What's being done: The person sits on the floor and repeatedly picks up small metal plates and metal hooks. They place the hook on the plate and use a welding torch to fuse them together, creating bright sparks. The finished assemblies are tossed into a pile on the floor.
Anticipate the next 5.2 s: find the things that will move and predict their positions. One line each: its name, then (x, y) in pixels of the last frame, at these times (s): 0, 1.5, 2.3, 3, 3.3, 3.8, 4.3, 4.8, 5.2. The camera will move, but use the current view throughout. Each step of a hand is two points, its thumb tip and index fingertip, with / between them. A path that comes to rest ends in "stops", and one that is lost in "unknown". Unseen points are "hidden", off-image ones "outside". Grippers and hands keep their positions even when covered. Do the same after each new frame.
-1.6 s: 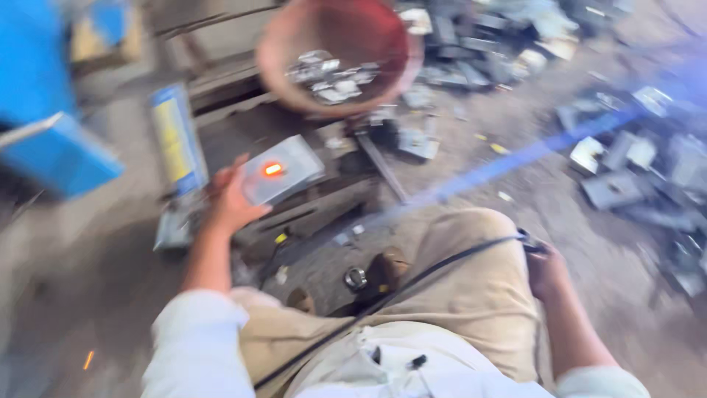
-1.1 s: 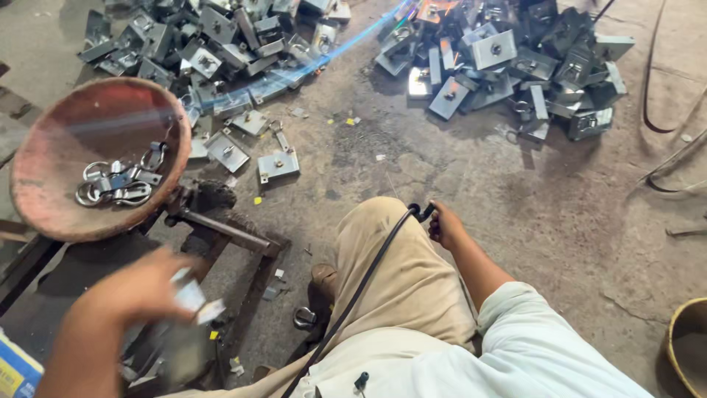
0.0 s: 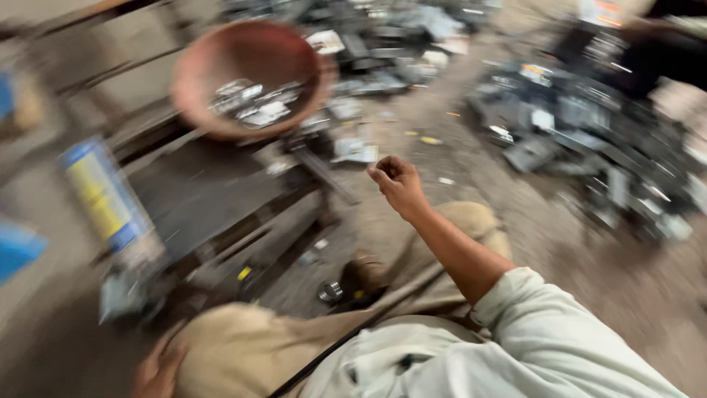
slotted metal tray plate: hidden (164, 283) (164, 283) (170, 381) (172, 384) (167, 394) (117, 314) (224, 226) (252, 227)
left hand: (179, 324)/(184, 311) (210, 301)/(212, 301) (194, 350)/(199, 351) (199, 367)/(200, 375) (179, 374)/(180, 372) (192, 378)/(191, 378) (87, 351)/(95, 346) (192, 246)/(192, 240) (229, 247)/(222, 238)
right hand: (370, 170)/(376, 175) (244, 250)/(231, 224) (259, 248)/(255, 218) (258, 239)/(254, 214) (243, 249)/(237, 226) (230, 250)/(221, 225) (233, 238)/(225, 219) (277, 208)/(276, 191) (282, 237)/(279, 226)

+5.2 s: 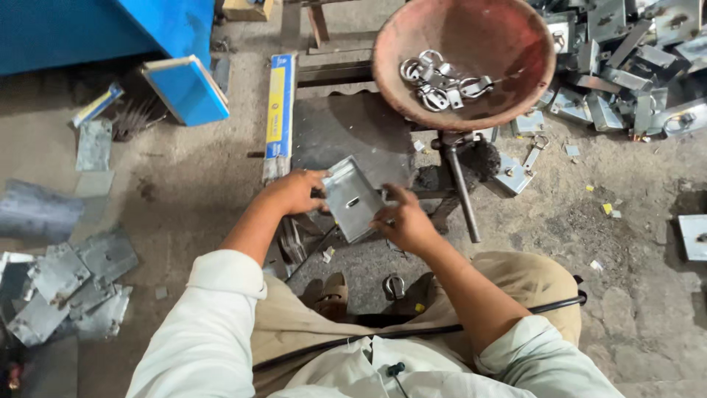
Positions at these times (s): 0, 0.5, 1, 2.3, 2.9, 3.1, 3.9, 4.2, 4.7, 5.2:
slotted metal tray plate: (352, 200) (371, 210) (342, 179) (348, 209) (346, 204) (345, 201) (355, 192) (335, 190) (333, 152) (347, 153)
steel-handled hammer: (458, 182) (458, 182) (458, 182) (445, 175) (386, 185) (485, 289) (365, 220) (392, 203) (419, 185) (416, 200)
left hand: (323, 209)/(323, 197) (430, 117)/(425, 100) (464, 109)/(461, 96) (337, 165)/(329, 164) (339, 165)/(330, 164) (339, 162)/(332, 163) (333, 165)/(327, 157) (322, 160)/(316, 157) (347, 179)/(338, 165) (340, 139)/(332, 134)
right hand: (372, 228)/(374, 216) (374, 231)/(372, 211) (391, 224)/(394, 197) (447, 207)/(462, 194) (430, 224)/(433, 208) (499, 218)/(504, 202) (438, 238)/(447, 230) (452, 227)/(460, 204) (453, 210)/(459, 188) (571, 242)/(597, 237)

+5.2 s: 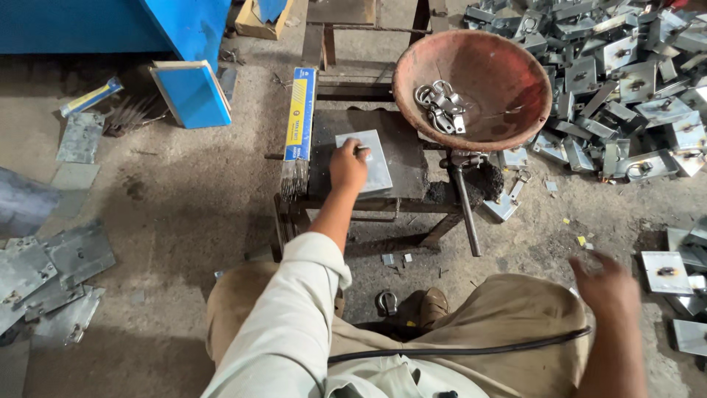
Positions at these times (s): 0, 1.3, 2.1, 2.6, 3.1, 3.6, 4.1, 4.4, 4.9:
slotted metal tray plate: (367, 161) (367, 161) (367, 161) (367, 161) (367, 161) (367, 161) (367, 161) (378, 162) (385, 163)
welding electrode holder with cable: hidden (458, 209) (446, 209) (441, 208) (439, 211) (448, 209) (466, 195) (473, 191) (485, 202)
small square metal washer: (361, 149) (370, 157) (370, 156) hidden hidden hidden (376, 158) (380, 155) hidden
left hand: (368, 151)/(361, 146) (367, 155)/(367, 151) (367, 154)/(366, 151) (367, 154)/(365, 151) (365, 157)/(365, 156) (364, 158)/(364, 153) (383, 186)/(339, 166) (404, 193)/(362, 171) (349, 201)/(402, 191)
right hand: (573, 257)/(594, 255) (434, 223)/(455, 208) (421, 224)/(436, 211) (418, 224)/(434, 213) (419, 225)/(434, 213) (425, 222)/(441, 210) (447, 198)/(463, 189) (452, 196)/(472, 179) (476, 196)/(487, 190)

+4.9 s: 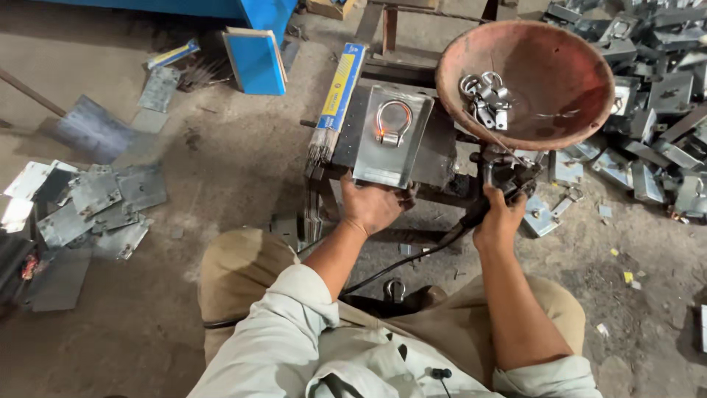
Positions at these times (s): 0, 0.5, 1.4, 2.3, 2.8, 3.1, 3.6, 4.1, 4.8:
slotted metal tray plate: (392, 136) (403, 159) (398, 160) (401, 155) (399, 156) (396, 151) (391, 156) stops
metal ring hook with tab: (392, 123) (407, 146) (400, 152) hidden hidden hidden (379, 142) hidden hidden
welding electrode holder with cable: (497, 197) (492, 205) (468, 207) (468, 202) (464, 204) (461, 208) (391, 227) (379, 219) (382, 217)
left hand: (349, 167)/(405, 168) (374, 180)/(373, 132) (358, 182)/(368, 130) (359, 179)/(370, 127) (358, 182)/(367, 131) (363, 177)/(369, 117) (412, 279)/(419, 256) (419, 264)/(431, 245) (421, 260)/(433, 248)
right hand: (487, 188)/(503, 184) (482, 193)/(492, 189) (450, 207)/(460, 200) (454, 207)/(464, 196) (451, 208)/(459, 204) (456, 198)/(465, 195) (372, 230)/(384, 206) (348, 222)/(357, 196) (347, 218)/(357, 194)

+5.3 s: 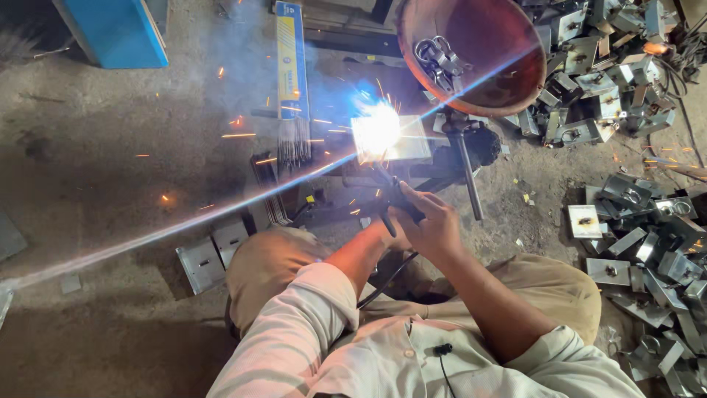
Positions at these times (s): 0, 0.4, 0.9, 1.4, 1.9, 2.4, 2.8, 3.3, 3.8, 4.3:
slotted metal tray plate: (390, 138) (390, 138) (390, 138) (377, 126) (517, 180) outside outside hidden hidden hidden
welding electrode holder with cable: (398, 199) (398, 194) (579, 203) (554, 312) (538, 337) hidden hidden hidden hidden hidden
left hand: (420, 237)/(422, 226) (423, 242)/(426, 226) (400, 178)/(387, 143) (367, 156)/(366, 87) (548, 192)/(566, 166) (468, 230)/(474, 214) (297, 209)/(295, 194) (253, 280)/(244, 281) (244, 282)/(236, 277) (236, 279)/(231, 272)
right hand: (393, 211)/(403, 182) (397, 210)/(407, 180) (615, 199)/(574, 191) (558, 309)/(537, 305) (549, 331)/(538, 340) (581, 366)/(572, 373) (599, 275)/(585, 281) (434, 206)/(433, 210) (392, 196)/(395, 198) (412, 204)/(413, 203)

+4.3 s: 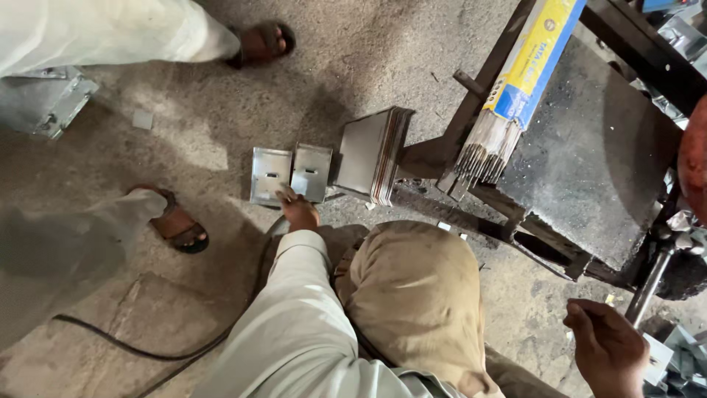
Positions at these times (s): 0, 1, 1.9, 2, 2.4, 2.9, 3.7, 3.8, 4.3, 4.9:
slotted metal tray plate: (310, 172) (512, 267) (539, 225) (538, 222) (521, 242) (521, 242) (521, 242) (521, 242) (521, 242) (536, 235)
metal ring hook with tab: hidden hidden hidden hidden hidden hidden outside outside (629, 288) (598, 243)
steel-handled hammer: (652, 282) (652, 282) (652, 282) (652, 282) (652, 282) (652, 282) (652, 282) (652, 282) (652, 282) (623, 269)
left hand: (311, 211)/(308, 199) (507, 272)/(513, 267) (522, 299)/(513, 284) (521, 298)/(518, 280) outside (695, 167)/outside outside outside (659, 261)/(648, 262) (633, 230)/(618, 220)
right hand: (575, 309)/(576, 304) (615, 374)/(608, 362) (675, 331)/(667, 324) (654, 319)/(644, 313) (608, 329)/(604, 313) (602, 335)/(604, 314) (632, 329)/(636, 306) (661, 325)/(683, 299) (628, 327)/(680, 311) (603, 310)/(625, 293)

